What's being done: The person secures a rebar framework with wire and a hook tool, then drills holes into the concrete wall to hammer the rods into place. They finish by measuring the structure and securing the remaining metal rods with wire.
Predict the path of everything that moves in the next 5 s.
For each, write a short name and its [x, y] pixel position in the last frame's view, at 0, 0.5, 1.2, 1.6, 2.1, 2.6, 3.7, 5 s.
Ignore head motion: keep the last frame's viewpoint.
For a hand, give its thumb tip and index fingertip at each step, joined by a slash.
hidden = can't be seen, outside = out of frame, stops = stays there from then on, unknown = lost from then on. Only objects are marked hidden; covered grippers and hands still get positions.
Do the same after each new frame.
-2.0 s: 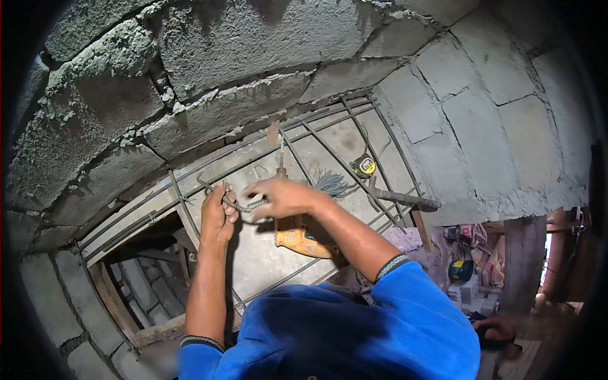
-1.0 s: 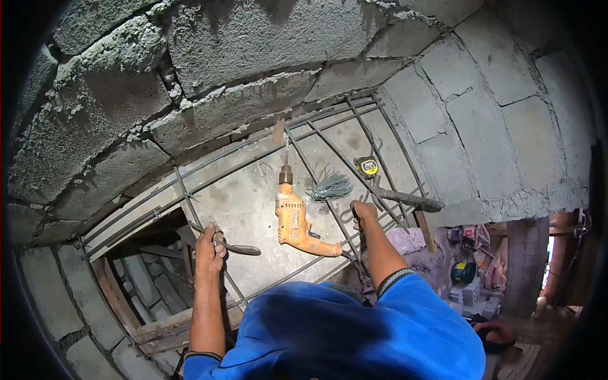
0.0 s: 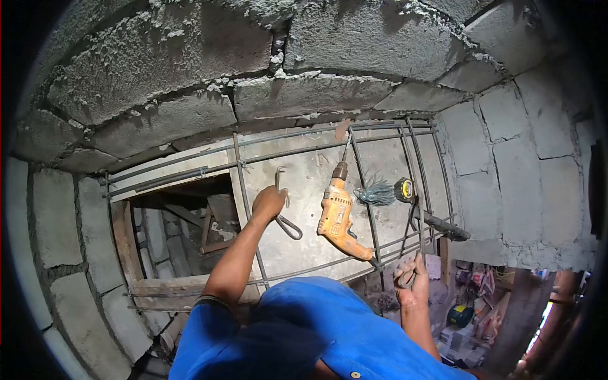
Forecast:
metal hook tool with loop handle: [280, 211] [267, 221] [283, 210] [291, 205] [304, 205] stops
short steel rebar rod: [416, 190] [340, 171] [344, 156] [346, 148] [346, 142] [335, 163] [305, 174] [303, 176]
left hand: [287, 189]/[281, 197] [267, 196]/[262, 197] [290, 184]/[290, 185] [285, 182]/[289, 182] [317, 137]/[324, 146] [313, 143]/[317, 151] [300, 172]/[303, 174] [222, 147]/[221, 142]
right hand: [421, 253]/[414, 258] [370, 203]/[380, 203] [376, 173]/[384, 163] [378, 162]/[390, 152] [376, 149]/[395, 150] [366, 186]/[381, 182] [327, 220]/[333, 217] [315, 225]/[318, 223]

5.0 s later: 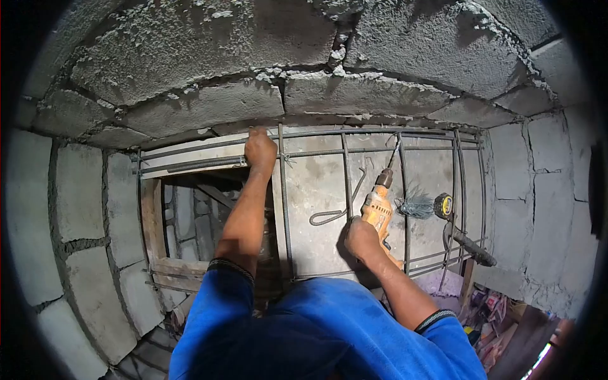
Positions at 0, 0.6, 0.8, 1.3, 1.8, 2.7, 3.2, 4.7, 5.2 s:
metal hook tool with loop handle: [344, 209] [344, 209] [344, 209] [344, 209] [341, 209] [314, 196] [348, 202] [314, 135] [314, 134]
left hand: [265, 137]/[265, 132] [278, 131]/[277, 133] [275, 129]/[274, 134] [280, 127]/[281, 126] [274, 124]/[275, 124] [274, 125]/[275, 124] [274, 125]/[275, 123] [280, 140]/[280, 131] [273, 124]/[275, 138]
right hand: [352, 231]/[355, 229] [350, 232]/[354, 230] [353, 233]/[357, 231] [350, 232]/[356, 233] [345, 225]/[349, 212] [307, 193]/[307, 182] [363, 200]/[365, 191] [339, 142]/[341, 142] [341, 139]/[343, 140]

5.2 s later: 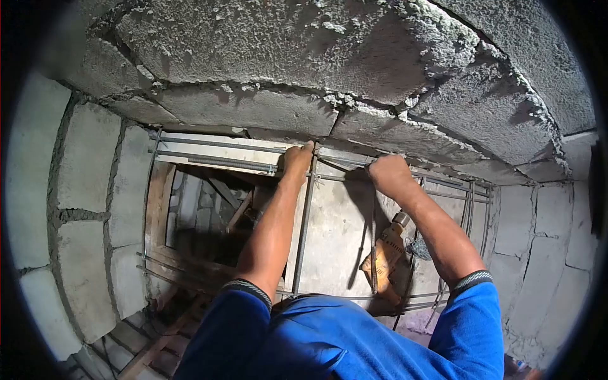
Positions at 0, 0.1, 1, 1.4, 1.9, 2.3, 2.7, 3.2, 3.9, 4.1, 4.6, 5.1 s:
metal hook tool with loop handle: [351, 162] [351, 162] [346, 192] [339, 190] [342, 185] [349, 181] [354, 174] [358, 162] [363, 160] [358, 170] [353, 176] [332, 187]
left hand: [312, 141]/[310, 156] [318, 142]/[309, 155] [324, 161]/[319, 163] [301, 154]/[295, 146] [299, 156]/[297, 153] [315, 160]/[316, 157] [316, 157]/[329, 155] [317, 153]/[328, 158] [312, 145]/[327, 157] [311, 144]/[326, 157] [289, 158]/[280, 146] [288, 154]/[279, 146]
right hand: [379, 175]/[379, 176] [379, 173]/[379, 174] [358, 198]/[358, 197] [356, 205]/[355, 193] [364, 200]/[363, 185] [367, 189]/[368, 177] [367, 181]/[372, 171] [378, 163]/[382, 167] [378, 172]/[386, 165] [371, 180]/[387, 178] [371, 187]/[373, 183] [330, 205]/[332, 204]

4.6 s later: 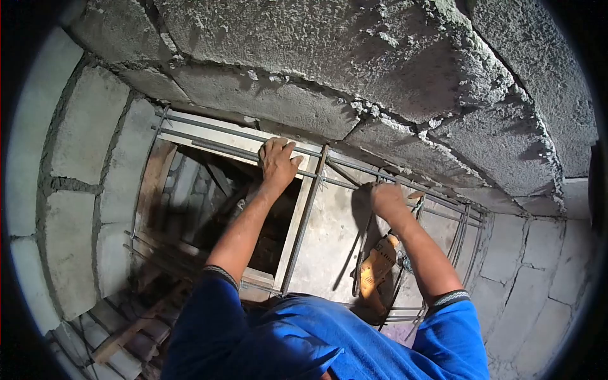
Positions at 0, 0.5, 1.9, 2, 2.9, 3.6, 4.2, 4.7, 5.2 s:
metal hook tool with loop handle: [357, 183] [338, 192] [361, 167] [362, 163] [360, 186] [346, 188] [352, 190] [427, 226] [411, 232]
left hand: [298, 156]/[291, 143] [297, 152]/[289, 143] [296, 153]/[286, 143] [297, 154]/[286, 143] [307, 152]/[304, 144] [328, 152]/[321, 163] [332, 157]/[321, 166] [328, 164]/[317, 161] [311, 158]/[318, 148]
right hand: [375, 197]/[376, 193] [335, 210]/[336, 209] [380, 179]/[389, 167] [383, 180]/[385, 168] [365, 198]/[360, 202] [349, 197]/[347, 199] [357, 198]/[355, 199] [423, 238]/[419, 240] [411, 249]/[403, 249]

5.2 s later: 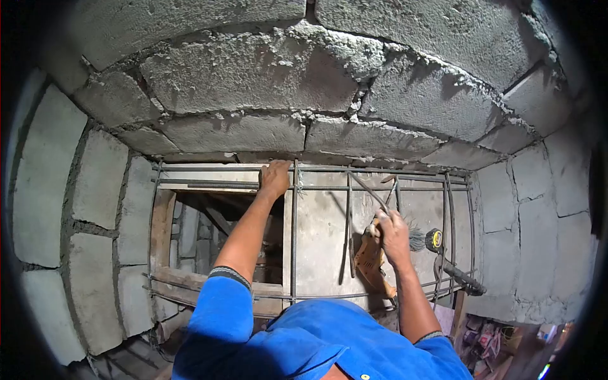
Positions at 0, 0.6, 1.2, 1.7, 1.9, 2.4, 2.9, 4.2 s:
metal hook tool with loop handle: [378, 200] [327, 176] [328, 178] [323, 171] [330, 189] [327, 170] [317, 194] [325, 169]
left hand: [284, 172]/[288, 163] [290, 173]/[284, 166] [289, 173]/[284, 166] [288, 173]/[283, 167] [288, 172]/[283, 166] [289, 173]/[284, 167] [290, 171]/[285, 165] [307, 172]/[287, 166]
right hand: [382, 214]/[378, 218] [334, 184]/[329, 192] [335, 191]/[342, 184] [341, 190]/[343, 189] [346, 200]/[347, 196] [343, 194]/[349, 188] [327, 207]/[334, 203] [335, 181]/[337, 176]

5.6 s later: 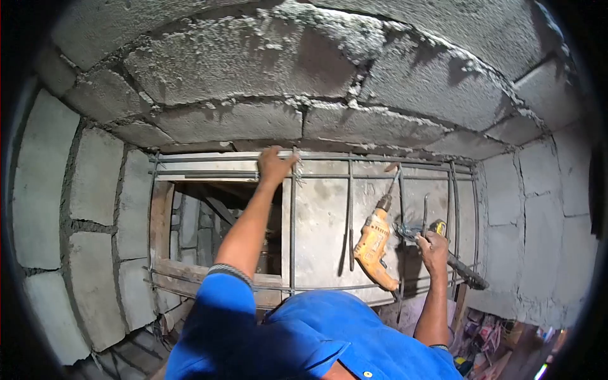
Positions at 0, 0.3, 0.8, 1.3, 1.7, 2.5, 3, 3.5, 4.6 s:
metal hook tool with loop handle: [425, 226] [431, 246] [434, 255] [426, 255] [414, 257] [405, 258] [399, 273] [336, 275] [328, 266]
left hand: [296, 159]/[281, 152] [367, 292]/[380, 282] outside [236, 265]/[225, 258] [234, 264]/[223, 264] [235, 265]/[227, 268] [235, 267]/[227, 267] [233, 268]/[226, 268] [231, 266]/[223, 264]
right hand: [417, 240]/[422, 239] [423, 257]/[426, 256] [428, 265]/[429, 266] [419, 262]/[423, 268] [408, 264]/[411, 266] [402, 265]/[407, 267] [395, 280]/[396, 283] [339, 262]/[331, 268] [386, 257]/[396, 248]

